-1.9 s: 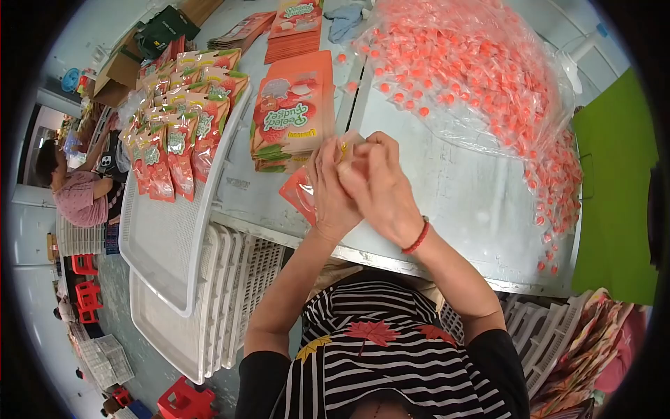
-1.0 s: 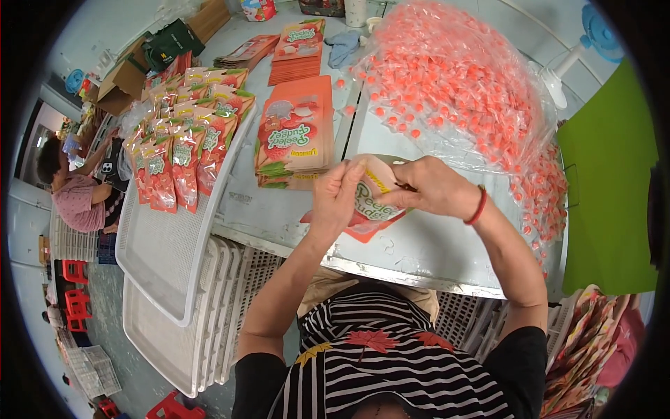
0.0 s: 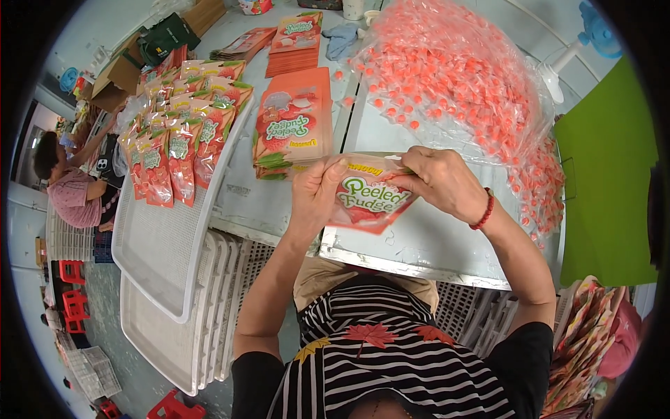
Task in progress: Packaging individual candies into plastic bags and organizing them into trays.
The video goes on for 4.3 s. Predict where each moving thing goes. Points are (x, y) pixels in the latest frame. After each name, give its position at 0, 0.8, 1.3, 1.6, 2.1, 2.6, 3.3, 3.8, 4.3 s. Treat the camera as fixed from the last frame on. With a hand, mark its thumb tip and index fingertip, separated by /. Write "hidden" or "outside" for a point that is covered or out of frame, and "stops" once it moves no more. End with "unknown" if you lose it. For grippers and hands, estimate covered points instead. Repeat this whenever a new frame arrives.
red Peeled Fudge pouch: (364, 195) (361, 197) (358, 208) (338, 205) (266, 211) (178, 169) (197, 152) (190, 151) (190, 151)
left hand: (342, 164)/(350, 163) (349, 170)/(356, 164) (349, 182)/(354, 177) (329, 180)/(333, 173) (256, 181)/(261, 175) (154, 167)/(153, 165) (218, 180)/(168, 175) (236, 162)/(205, 140) (282, 168)/(282, 145)
right hand: (399, 185)/(410, 173) (398, 196)/(402, 185) (376, 197)/(386, 185) (364, 197)/(378, 186) (318, 198)/(333, 186) (194, 142)/(197, 137) (261, 155)/(258, 145) (374, 215)/(373, 204) (379, 216)/(378, 210)

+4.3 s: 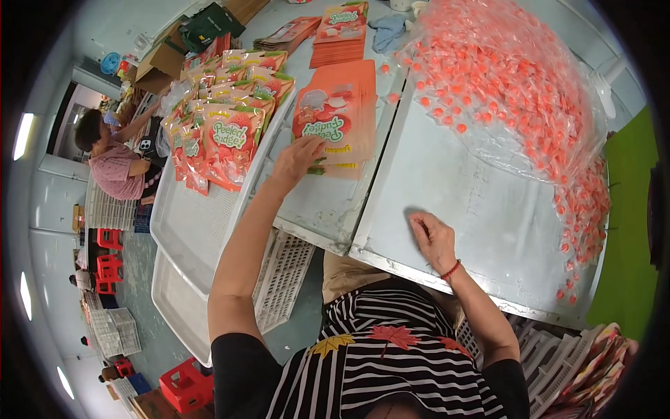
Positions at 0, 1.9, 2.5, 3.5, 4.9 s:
red Peeled Fudge pouch: (323, 122) (412, 157) (422, 168) (409, 219) (359, 206)
left hand: (321, 163)/(322, 140) (419, 198)/(426, 182) (436, 218)/(447, 199) (442, 247)/(464, 216) (371, 207)/(353, 167)
right hand: (415, 222)/(414, 215) (424, 204)/(432, 201) (449, 198)/(438, 196) (437, 224)/(426, 210) (479, 177)/(480, 161)

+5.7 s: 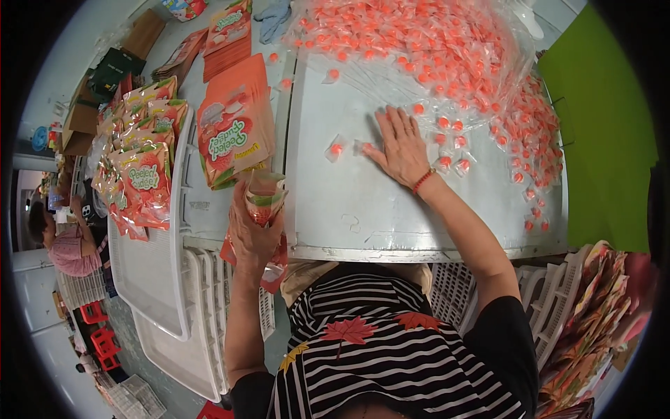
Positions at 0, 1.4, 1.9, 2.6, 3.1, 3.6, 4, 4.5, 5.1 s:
red Peeled Fudge pouch: (262, 215) (250, 210) (248, 210) (255, 210) (255, 206) (256, 204) (255, 205) (255, 205) (257, 212)
bunch of wrapped red candies: (393, 150) (338, 153) (327, 183) (325, 180) (331, 182) stops
left hand: (278, 211)/(242, 180) (267, 209)/(231, 180) (262, 212)/(227, 183) (270, 209)/(235, 181) (269, 206)/(237, 178) (268, 201)/(240, 175) (269, 207)/(237, 178) stops
right hand: (368, 150)/(381, 114) (319, 166)/(325, 138) (410, 147)/(414, 120) (333, 184)/(338, 157) (406, 108)/(410, 91) (457, 96)/(450, 91) (442, 91)/(428, 86) (402, 85)/(398, 78) (368, 148)/(356, 135)

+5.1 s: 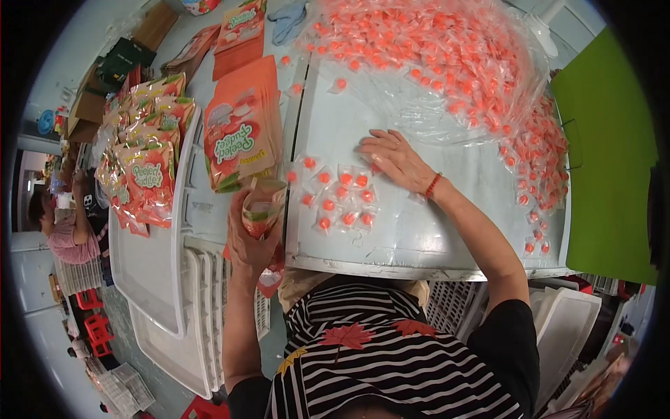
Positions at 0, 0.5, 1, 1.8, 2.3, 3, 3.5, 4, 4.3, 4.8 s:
red Peeled Fudge pouch: (261, 220) (285, 217) (278, 215) (270, 209) (233, 205) (259, 202) (269, 204) (267, 202) (269, 202) (262, 206)
bunch of wrapped red candies: (337, 195) (330, 195) (331, 198) (310, 191) (313, 193) (319, 149) (290, 172) (296, 160) (302, 155) (271, 177)
left hand: (273, 218)/(243, 189) (317, 223)/(287, 182) (319, 213)/(294, 172) (321, 197)/(298, 164) (264, 203)/(188, 193) (299, 200)/(259, 168) (325, 204)/(285, 167) (318, 200)/(271, 165) (315, 200)/(264, 169) (321, 202)/(278, 165)
right hand: (376, 162)/(365, 147) (360, 209)/(352, 183) (357, 149)/(356, 142) (288, 193)/(285, 175) (308, 234)/(308, 197) (323, 156)/(327, 157) (282, 160)/(292, 162) (294, 144)/(304, 147) (304, 151)/(311, 143) (266, 173)/(267, 159)

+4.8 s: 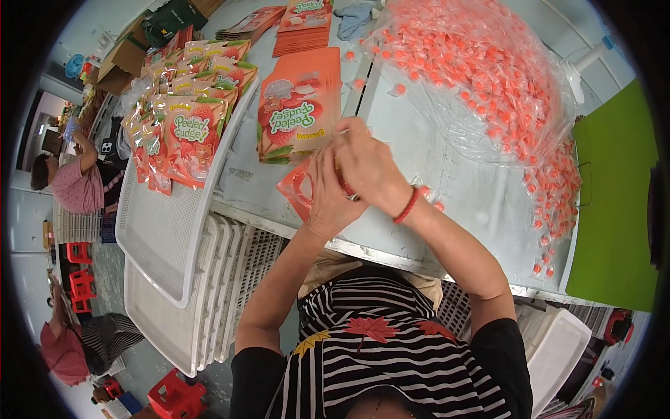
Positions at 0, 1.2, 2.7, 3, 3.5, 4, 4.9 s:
red Peeled Fudge pouch: (314, 182) (314, 176) (351, 167) (372, 164) (286, 135) (346, 144) (334, 185)
left hand: (369, 191)/(342, 146) (333, 204)/(257, 172) (339, 199)/(349, 184) (368, 194)/(365, 185) (275, 150)/(266, 132) (316, 161)/(321, 144) (342, 174)/(311, 135)
right hand: (337, 148)/(341, 135) (352, 161)/(354, 148) (423, 103)/(414, 118) (381, 104)/(377, 116) (394, 100)/(395, 95) (365, 138)/(365, 126) (373, 174)/(376, 162)

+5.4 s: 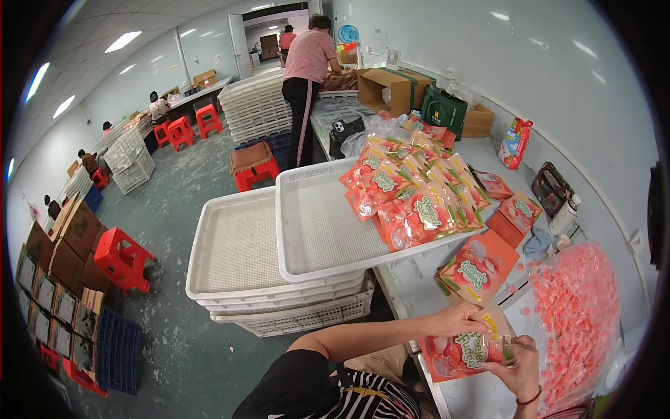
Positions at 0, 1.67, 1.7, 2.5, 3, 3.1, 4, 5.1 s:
red Peeled Fudge pouch: (466, 348) (461, 347) (460, 347) (456, 344) (469, 291) (461, 268) (338, 167) (373, 157)
left hand: (485, 334)/(485, 331) (482, 338)/(471, 329) (481, 337)/(470, 329) (477, 329)/(463, 322) (463, 337)/(457, 273) (460, 318)/(446, 258) (336, 183)/(328, 169) (385, 176)/(356, 167)
right hand: (492, 359)/(500, 356) (487, 349)/(497, 351) (486, 350)/(495, 352) (478, 353)/(487, 357) (467, 300)/(466, 297) (451, 284)/(449, 280) (438, 250)/(439, 250) (396, 146)/(399, 148)

